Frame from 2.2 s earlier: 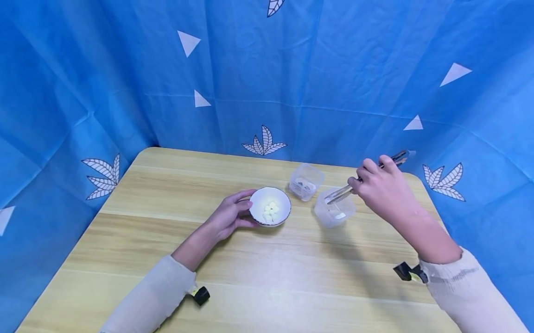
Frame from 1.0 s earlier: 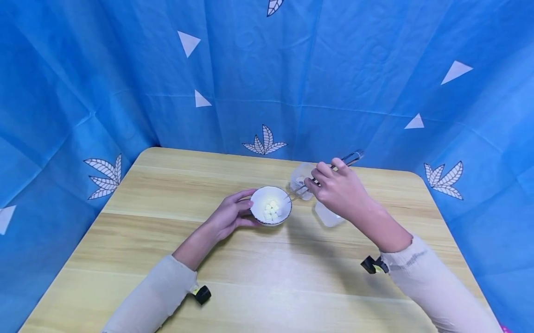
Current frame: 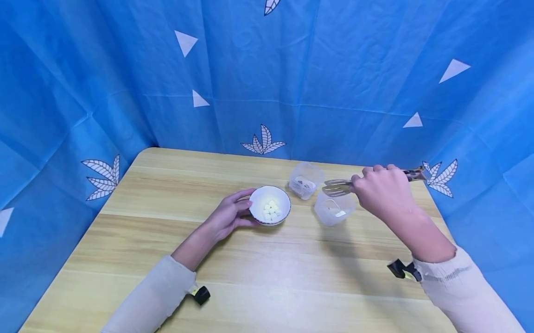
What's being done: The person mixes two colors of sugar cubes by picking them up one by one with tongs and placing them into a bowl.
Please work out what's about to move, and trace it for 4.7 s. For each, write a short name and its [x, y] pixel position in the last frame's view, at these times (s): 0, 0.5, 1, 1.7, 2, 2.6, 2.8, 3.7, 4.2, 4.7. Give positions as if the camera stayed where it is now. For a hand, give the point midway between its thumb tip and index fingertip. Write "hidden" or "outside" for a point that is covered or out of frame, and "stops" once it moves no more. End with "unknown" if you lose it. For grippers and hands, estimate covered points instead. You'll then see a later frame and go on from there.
metal tongs: [374, 180] [368, 188] [360, 193] [359, 195] [360, 194] [365, 190] [370, 191] [370, 181] [345, 180] [324, 184]
white sugar cube: [337, 215] [337, 215] [336, 213] [335, 212] [334, 211] [332, 203] [332, 200] [320, 190] [297, 189] [281, 196]
right hand: [356, 187] [358, 195] [349, 197] [347, 200] [349, 199] [356, 196] [361, 197] [350, 190] [328, 189] [308, 191]

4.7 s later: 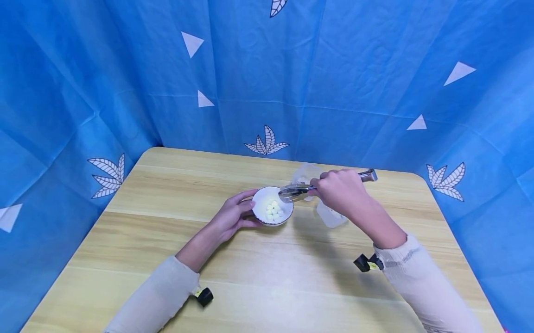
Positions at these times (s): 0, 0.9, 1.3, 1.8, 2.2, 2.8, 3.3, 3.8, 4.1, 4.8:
metal tongs: [327, 185] [330, 185] [350, 182] [370, 186] [379, 183] [368, 186] [362, 190] [362, 191] [362, 193] [367, 195]
white sugar cube: [284, 196] [275, 203] [275, 203] [275, 203] hidden hidden hidden hidden hidden hidden
right hand: [311, 192] [315, 190] [333, 190] [352, 194] [362, 193] [362, 194] [358, 194] [357, 198] [358, 197] [361, 200]

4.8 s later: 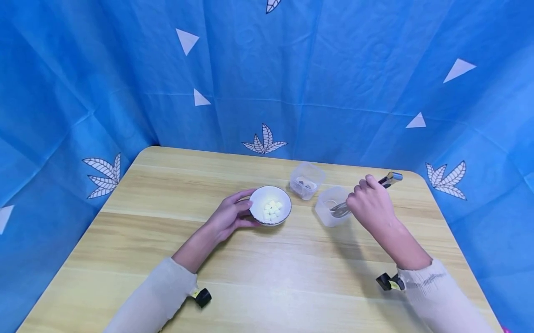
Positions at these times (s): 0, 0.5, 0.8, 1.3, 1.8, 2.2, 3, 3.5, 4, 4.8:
metal tongs: [365, 194] [370, 199] [373, 201] [377, 208] [378, 206] [374, 203] [338, 201] [330, 202] [331, 197] [348, 173]
white sugar cube: hidden hidden [331, 207] [328, 202] [326, 196] [322, 190] [289, 197] [283, 201] [282, 209] [282, 209]
right hand: [360, 199] [362, 201] [354, 202] [357, 200] [358, 199] [352, 197] [317, 197] [310, 200] [312, 195] [333, 172]

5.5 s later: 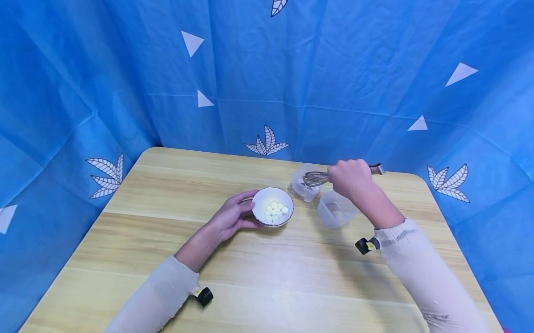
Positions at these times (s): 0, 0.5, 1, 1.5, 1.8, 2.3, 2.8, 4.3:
metal tongs: [343, 174] [336, 174] [335, 174] [334, 175] [335, 175] [342, 176] [348, 177] [344, 187]
brown sugar cube: hidden hidden hidden hidden [307, 184] [305, 180] [302, 171] [267, 211]

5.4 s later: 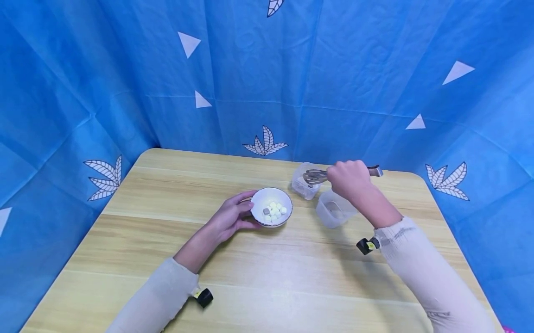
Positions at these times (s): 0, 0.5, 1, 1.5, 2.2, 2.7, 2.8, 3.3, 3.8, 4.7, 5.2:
metal tongs: [342, 174] [333, 173] [333, 174] [340, 175] [347, 176] [334, 187] [330, 191] [320, 197] [337, 182] [344, 175] [338, 175]
brown sugar cube: hidden hidden [308, 183] [305, 177] [303, 168] [288, 179] [284, 184] [272, 209] stops
right hand: [335, 181] [327, 178] [327, 177] [333, 179] [332, 174] [320, 187] [316, 190] [305, 197] [321, 179] [332, 180] [327, 183]

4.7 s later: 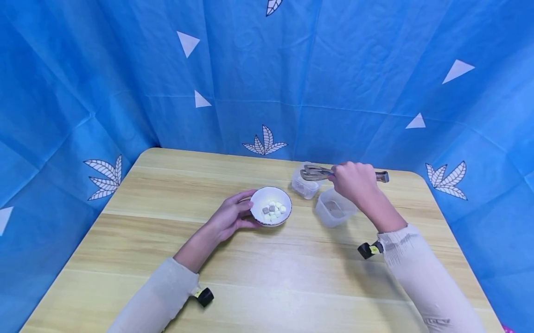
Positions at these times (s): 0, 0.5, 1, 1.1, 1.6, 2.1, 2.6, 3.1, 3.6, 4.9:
metal tongs: [344, 175] [338, 174] [337, 175] [337, 175] [335, 175] [336, 174] [340, 175] [343, 184] [342, 189] [323, 209]
brown sugar cube: hidden hidden hidden hidden hidden [307, 181] [303, 176] [304, 174] [303, 173] [280, 201]
right hand: [331, 180] [326, 183] [327, 182] [327, 182] [325, 182] [327, 182] [330, 182] [331, 185] [330, 186] [309, 207]

